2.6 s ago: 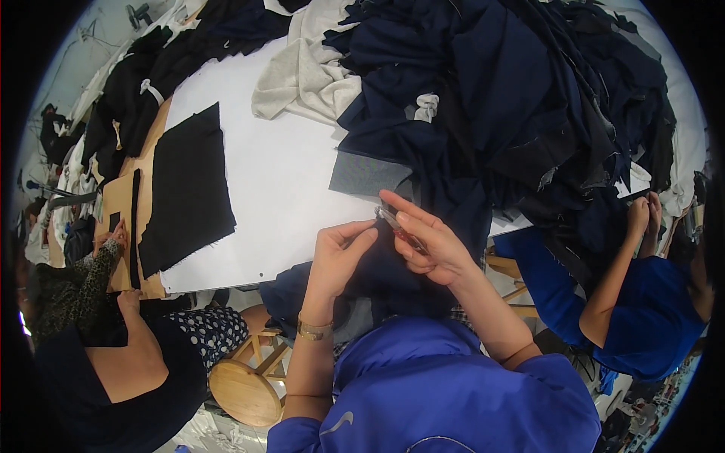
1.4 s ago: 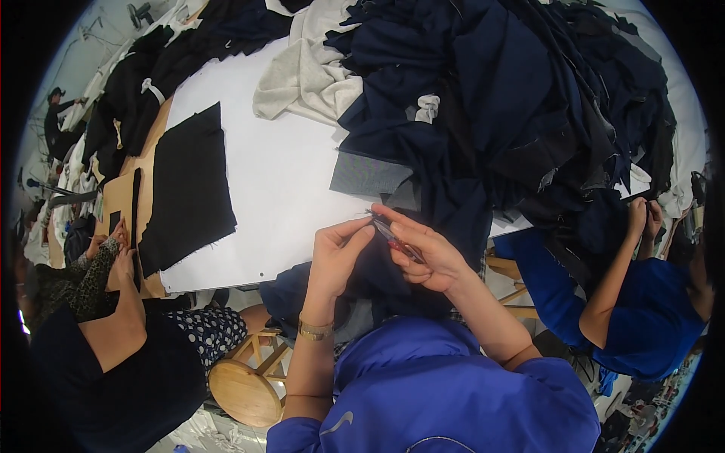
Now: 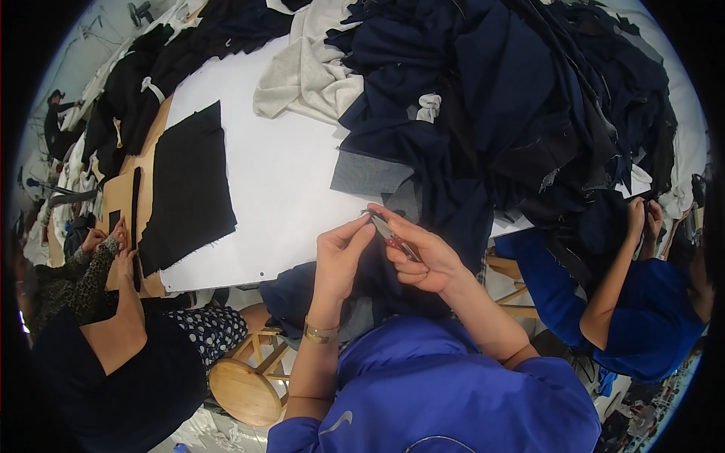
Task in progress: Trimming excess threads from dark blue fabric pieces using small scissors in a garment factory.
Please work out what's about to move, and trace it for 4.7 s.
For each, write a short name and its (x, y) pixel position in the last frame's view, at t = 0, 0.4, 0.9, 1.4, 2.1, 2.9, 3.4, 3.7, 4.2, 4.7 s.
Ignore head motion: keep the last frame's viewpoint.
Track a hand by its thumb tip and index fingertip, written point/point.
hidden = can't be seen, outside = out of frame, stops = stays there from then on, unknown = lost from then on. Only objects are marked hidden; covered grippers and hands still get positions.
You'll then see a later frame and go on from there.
red-handled thread snips: (392, 238) (393, 234) (398, 238) (393, 239) (390, 241) (421, 208) (413, 206) (427, 192) (397, 237) (391, 233)
right hand: (395, 222)/(372, 209) (398, 218)/(377, 202) (400, 223)/(381, 206) (397, 223)/(375, 207) (395, 224)/(373, 209) (425, 193)/(407, 175) (391, 218)/(390, 212) (404, 198)/(407, 203) (401, 218)/(378, 207) (390, 232)/(375, 210)

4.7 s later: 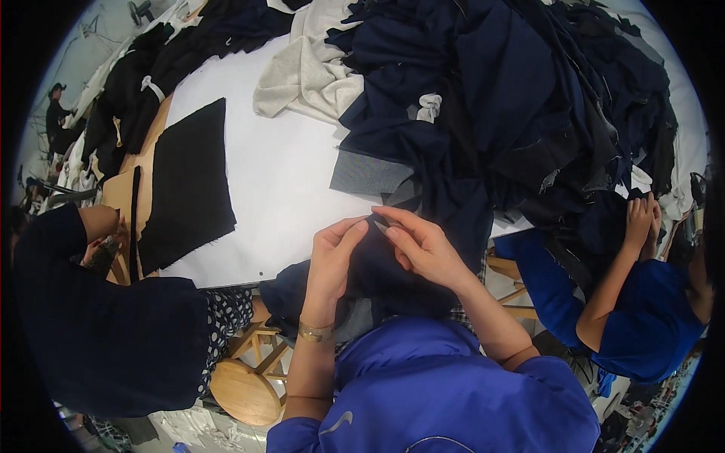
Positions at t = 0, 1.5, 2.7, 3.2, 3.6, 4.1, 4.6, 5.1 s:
red-handled thread snips: (391, 233) (392, 231) (394, 231) (394, 233) (395, 233) (396, 234) (402, 228) (416, 221)
right hand: (390, 233)/(375, 210) (398, 219)/(377, 205) stops

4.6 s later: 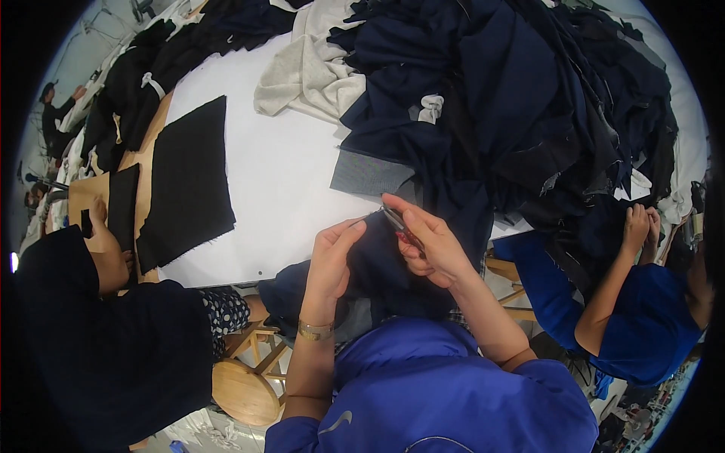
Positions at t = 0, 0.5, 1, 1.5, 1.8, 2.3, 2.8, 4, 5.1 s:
red-handled thread snips: (402, 229) (416, 222) (399, 234) (422, 218) (420, 205) (423, 225) (398, 231) (407, 243) (395, 239)
left hand: (360, 223)/(373, 215) (362, 225)/(375, 216) (369, 229)/(375, 219) (366, 226)/(376, 216) (366, 227)/(376, 218) (367, 228)/(377, 219) (374, 232)/(378, 222) (366, 226)/(378, 218) (364, 229)/(377, 221)
right hand: (408, 212)/(385, 201) (396, 221)/(395, 207) (395, 225)/(392, 213) (405, 210)/(408, 197) (397, 204)/(394, 196) (404, 218)/(403, 207) (390, 230)/(392, 217) (407, 221)/(383, 201) (396, 237)/(379, 208)

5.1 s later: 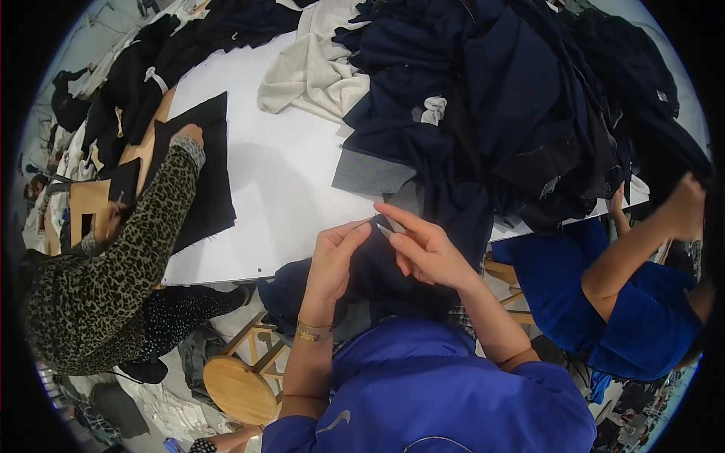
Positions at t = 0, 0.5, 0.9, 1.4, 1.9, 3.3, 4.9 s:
right hand: (396, 236)/(380, 207) (394, 240)/(379, 208) (392, 240)/(391, 195) (391, 240)/(386, 196) (394, 232)/(377, 205) (401, 226)/(383, 208) (383, 243)/(387, 200)

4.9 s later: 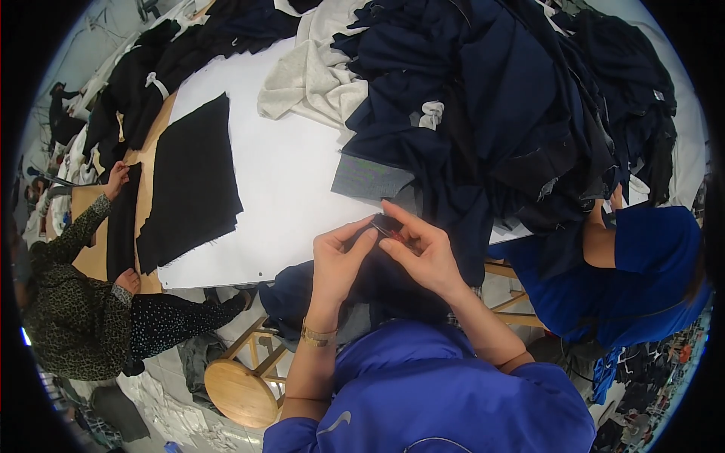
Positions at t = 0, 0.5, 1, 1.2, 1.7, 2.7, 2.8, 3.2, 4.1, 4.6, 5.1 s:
red-handled thread snips: (394, 234) (397, 235) (398, 233) (398, 234) (418, 214) (411, 199) (404, 204) (410, 206) (393, 179) (468, 166) (455, 194)
dark blue fabric piece: (379, 274) (380, 274) (380, 274) (380, 274) (383, 272) (383, 264) (380, 265) (363, 266) (350, 217) (378, 237) (388, 259)
right hand: (383, 246)/(386, 204) (385, 244)/(387, 205) (387, 243)/(389, 201) (386, 244)/(389, 200) (391, 229)/(390, 219) (393, 202)/(389, 211) (390, 206)/(386, 216) (391, 222)/(389, 227) (342, 185)/(387, 191) (430, 178)/(455, 186) (419, 204)/(444, 202)

